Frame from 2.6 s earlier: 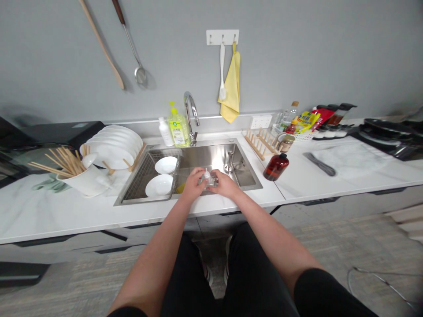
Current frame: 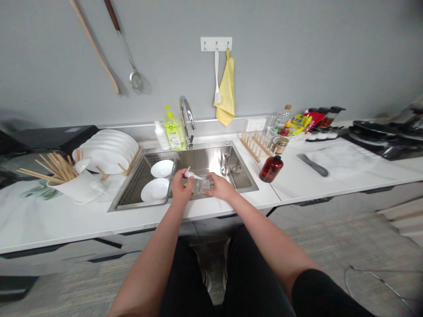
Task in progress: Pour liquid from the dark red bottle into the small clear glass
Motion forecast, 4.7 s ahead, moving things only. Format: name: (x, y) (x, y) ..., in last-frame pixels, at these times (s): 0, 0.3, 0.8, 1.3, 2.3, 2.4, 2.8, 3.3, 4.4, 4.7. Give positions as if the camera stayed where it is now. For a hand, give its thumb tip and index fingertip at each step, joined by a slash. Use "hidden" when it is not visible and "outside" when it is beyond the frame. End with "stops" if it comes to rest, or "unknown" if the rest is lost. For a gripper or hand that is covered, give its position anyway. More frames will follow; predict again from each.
white pump dispenser top: (189, 174) (189, 172) (190, 173) (189, 175) (98, 210) (95, 209) (86, 218) (84, 218) (75, 222) (75, 220)
left hand: (191, 176)/(190, 171) (191, 175)/(190, 168) (193, 176)/(191, 169) (191, 175)/(189, 169) (105, 208)/(98, 207) (101, 211)/(92, 211) (95, 220)/(87, 216) (90, 219)/(87, 214) (84, 222)/(73, 223) (87, 218)/(74, 221)

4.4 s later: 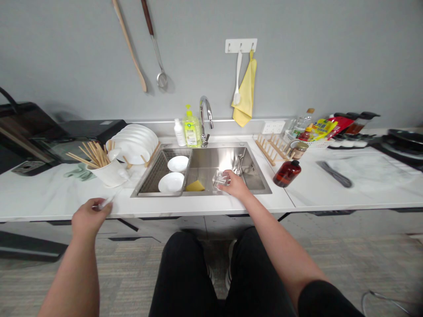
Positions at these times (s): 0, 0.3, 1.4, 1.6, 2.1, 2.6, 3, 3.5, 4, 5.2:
small clear glass bottle: (221, 180) (221, 179) (223, 183) (219, 195) (220, 198) stops
dark red bottle: (287, 173) (287, 173) (287, 173) (287, 173) (287, 173) (287, 174) (287, 178) (249, 219) (243, 212) (247, 207)
black bottle cap: (295, 162) (295, 162) (295, 162) (295, 162) (295, 162) (295, 163) (294, 169) (248, 208) (240, 200) (248, 198)
left hand: (111, 204)/(103, 204) (114, 201)/(104, 202) (200, 198)/(194, 178) (215, 205)/(211, 181) (214, 208)/(212, 183) (209, 204)/(206, 182) (199, 193)/(200, 186) (254, 215)/(243, 206) (248, 200)/(236, 198) (242, 202)/(250, 195)
right hand: (218, 186)/(222, 174) (218, 187)/(222, 174) (220, 192)/(222, 177) (217, 206)/(219, 188) (225, 208)/(227, 181) (280, 176)/(306, 165) (275, 183)/(287, 172) (241, 242)/(237, 205) (230, 227)/(235, 200) (236, 219)/(243, 195)

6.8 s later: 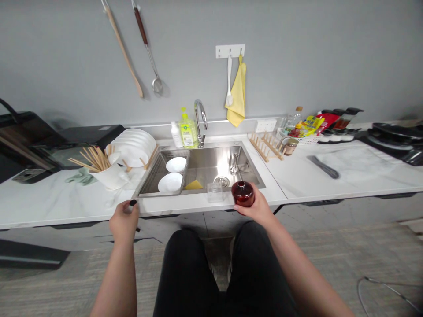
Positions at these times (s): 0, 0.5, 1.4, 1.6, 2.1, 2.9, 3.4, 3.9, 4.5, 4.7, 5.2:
small clear glass bottle: (215, 193) (215, 193) (215, 193) (215, 193) (216, 189) (218, 170) stops
dark red bottle: (243, 195) (245, 193) (199, 207) (182, 201) (178, 191) (197, 163) (202, 166) (204, 168) stops
left hand: (137, 204)/(130, 202) (137, 203)/(129, 201) (207, 223)/(195, 197) (192, 214)/(182, 197) (186, 201)/(176, 185) (203, 172)/(194, 160) (203, 175)/(198, 162) (203, 176)/(202, 163) stops
right hand: (234, 206)/(240, 185) (235, 203)/(242, 183) (195, 234)/(199, 184) (218, 200)/(223, 172) (215, 198)/(217, 181) (215, 175)/(217, 164) (217, 173)/(219, 162) (218, 173)/(218, 159) (218, 174)/(218, 160) stops

